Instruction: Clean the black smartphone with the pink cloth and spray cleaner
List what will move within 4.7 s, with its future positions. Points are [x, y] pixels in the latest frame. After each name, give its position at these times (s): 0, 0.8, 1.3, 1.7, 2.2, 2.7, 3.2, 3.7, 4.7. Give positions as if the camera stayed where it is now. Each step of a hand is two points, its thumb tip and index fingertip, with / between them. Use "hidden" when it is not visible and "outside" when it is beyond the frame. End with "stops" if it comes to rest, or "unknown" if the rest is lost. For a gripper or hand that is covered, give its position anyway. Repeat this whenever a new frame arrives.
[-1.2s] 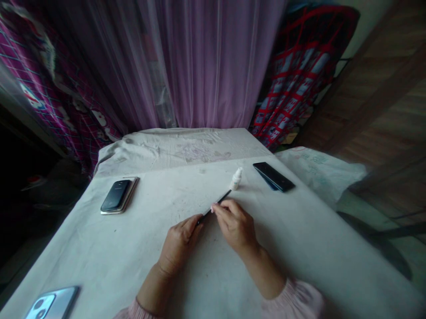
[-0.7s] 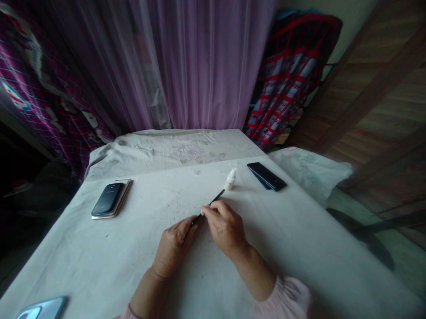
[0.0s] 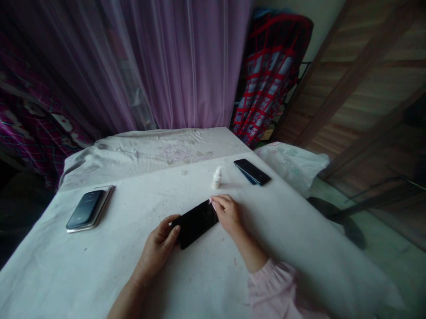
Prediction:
black smartphone: [196, 222] [190, 219] [199, 218] [197, 220] [196, 220] [191, 217] [190, 227] stops
pink cloth: [211, 201] [222, 220] [219, 207] [218, 212] [213, 217] [222, 205] [204, 201] [193, 214] [196, 215]
left hand: [181, 226]/[182, 223] [178, 223]/[176, 216] [187, 229]/[190, 230] [200, 243]/[186, 211] [192, 237]/[184, 212] [186, 233]/[186, 218] [185, 234]/[188, 224] [186, 234]/[190, 222] [181, 241]/[186, 238]
right hand: [215, 200]/[209, 198] [216, 209]/[214, 212] [215, 195]/[211, 190] [214, 200]/[211, 199] [211, 204]/[208, 200] [220, 196]/[218, 192] [212, 200]/[203, 197] [203, 214]/[191, 212] [204, 217]/[193, 214]

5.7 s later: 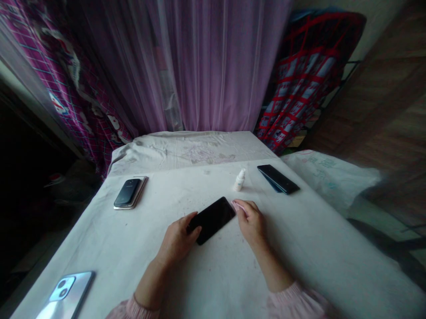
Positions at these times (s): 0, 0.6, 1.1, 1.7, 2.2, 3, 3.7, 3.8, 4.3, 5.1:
pink cloth: [236, 205] [230, 211] [222, 200] [224, 202] [233, 204] [204, 215] [218, 211] [213, 213] [210, 216] [206, 216]
left hand: [197, 227]/[197, 213] [214, 237]/[202, 214] [210, 233]/[202, 212] [209, 234]/[203, 212] [210, 239]/[198, 213] [195, 240]/[196, 214] [200, 242]/[194, 216] stops
right hand: [239, 205]/[232, 201] [233, 210]/[230, 210] [223, 199]/[220, 199] [225, 201]/[222, 202] [234, 204]/[230, 203] [208, 214]/[203, 217] [223, 209]/[215, 211] [217, 212]/[211, 214] [214, 215]/[208, 217] [211, 217]/[205, 217]

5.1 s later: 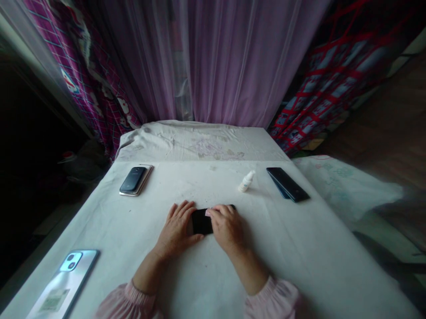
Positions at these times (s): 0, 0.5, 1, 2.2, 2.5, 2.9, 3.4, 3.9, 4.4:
black smartphone: [208, 222] [211, 219] [218, 210] [214, 212] [212, 216] [212, 214] [215, 218] stops
pink cloth: [208, 213] [221, 207] [195, 214] [203, 229] [222, 220] [209, 227] [236, 224] [233, 210] [234, 211]
right hand: [212, 214]/[206, 213] [225, 209]/[218, 208] [198, 212]/[193, 215] [207, 227]/[201, 232] [226, 219]/[219, 221] [213, 226]/[207, 229] [241, 225]/[233, 223] [236, 209]/[230, 209] [237, 212]/[231, 212]

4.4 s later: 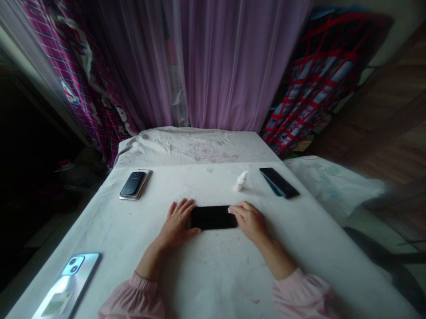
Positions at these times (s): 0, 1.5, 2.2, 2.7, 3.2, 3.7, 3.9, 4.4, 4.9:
pink cloth: [230, 210] [222, 204] [218, 213] [222, 223] [222, 206] [217, 224] [209, 225] [212, 224] [217, 224]
right hand: [233, 210]/[228, 211] [222, 203]/[218, 205] [220, 213]/[215, 215] [227, 222]/[219, 224] [226, 204]/[220, 206] [221, 223]/[216, 226] [212, 225]/[208, 228] [214, 224]/[209, 226] [219, 224]/[214, 226]

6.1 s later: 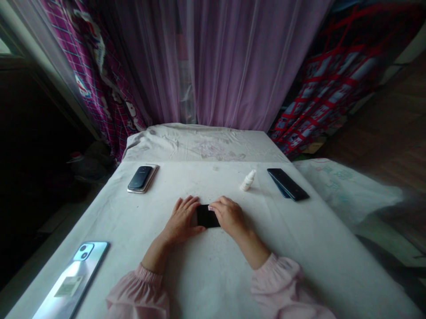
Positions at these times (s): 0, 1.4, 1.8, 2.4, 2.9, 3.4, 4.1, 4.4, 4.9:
black smartphone: [211, 216] [220, 213] [223, 210] [223, 211] [215, 213] stops
pink cloth: [210, 208] [202, 208] [202, 218] [200, 224] [215, 223] [211, 223] [237, 216] [229, 230] [210, 198]
left hand: [202, 229]/[202, 204] [204, 230]/[202, 205] [204, 230]/[202, 205] [202, 229]/[202, 205] [202, 232]/[202, 205] [203, 231]/[203, 205] [195, 216]/[199, 199] [204, 214]/[199, 198] [212, 225]/[201, 197]
right hand: [212, 207]/[209, 209] [204, 206]/[201, 208] [204, 217]/[200, 219] [201, 220]/[198, 225] [217, 222]/[212, 226] [212, 222]/[208, 226] [239, 216]/[233, 218] [232, 228]/[226, 231] [211, 196]/[208, 198]

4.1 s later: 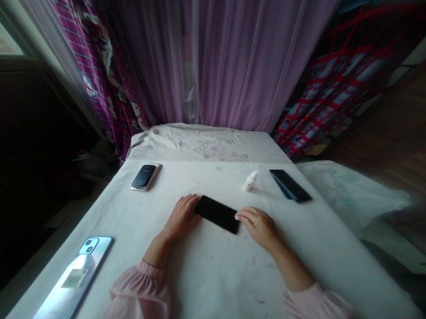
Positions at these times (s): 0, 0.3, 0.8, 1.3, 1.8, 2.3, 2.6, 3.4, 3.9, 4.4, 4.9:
black smartphone: [217, 214] [214, 214] [216, 215] [214, 217] [215, 218] [216, 218] [216, 218] [217, 219] [218, 218] [216, 222] [215, 224]
pink cloth: [238, 216] [230, 229] [211, 197] [227, 199] [228, 212] [230, 214] [224, 204] [224, 202] [230, 213] [226, 205] [230, 218]
left hand: [197, 215]/[200, 198] [205, 213]/[200, 198] [213, 224]/[202, 197] [200, 213]/[199, 198] [217, 231]/[212, 207] [216, 229]/[211, 207] [217, 229]/[212, 207] [217, 231]/[213, 208] [216, 230]/[213, 208] [212, 238]/[208, 208] [203, 232]/[200, 205]
right hand: [240, 216]/[234, 218] [233, 228]/[227, 231] [213, 196]/[210, 197] [228, 199]/[226, 201] [231, 211]/[226, 212] [232, 212]/[227, 214] [226, 203]/[222, 205] [227, 200]/[221, 202] [234, 212]/[227, 213] [228, 204]/[223, 206] [233, 216]/[227, 219]

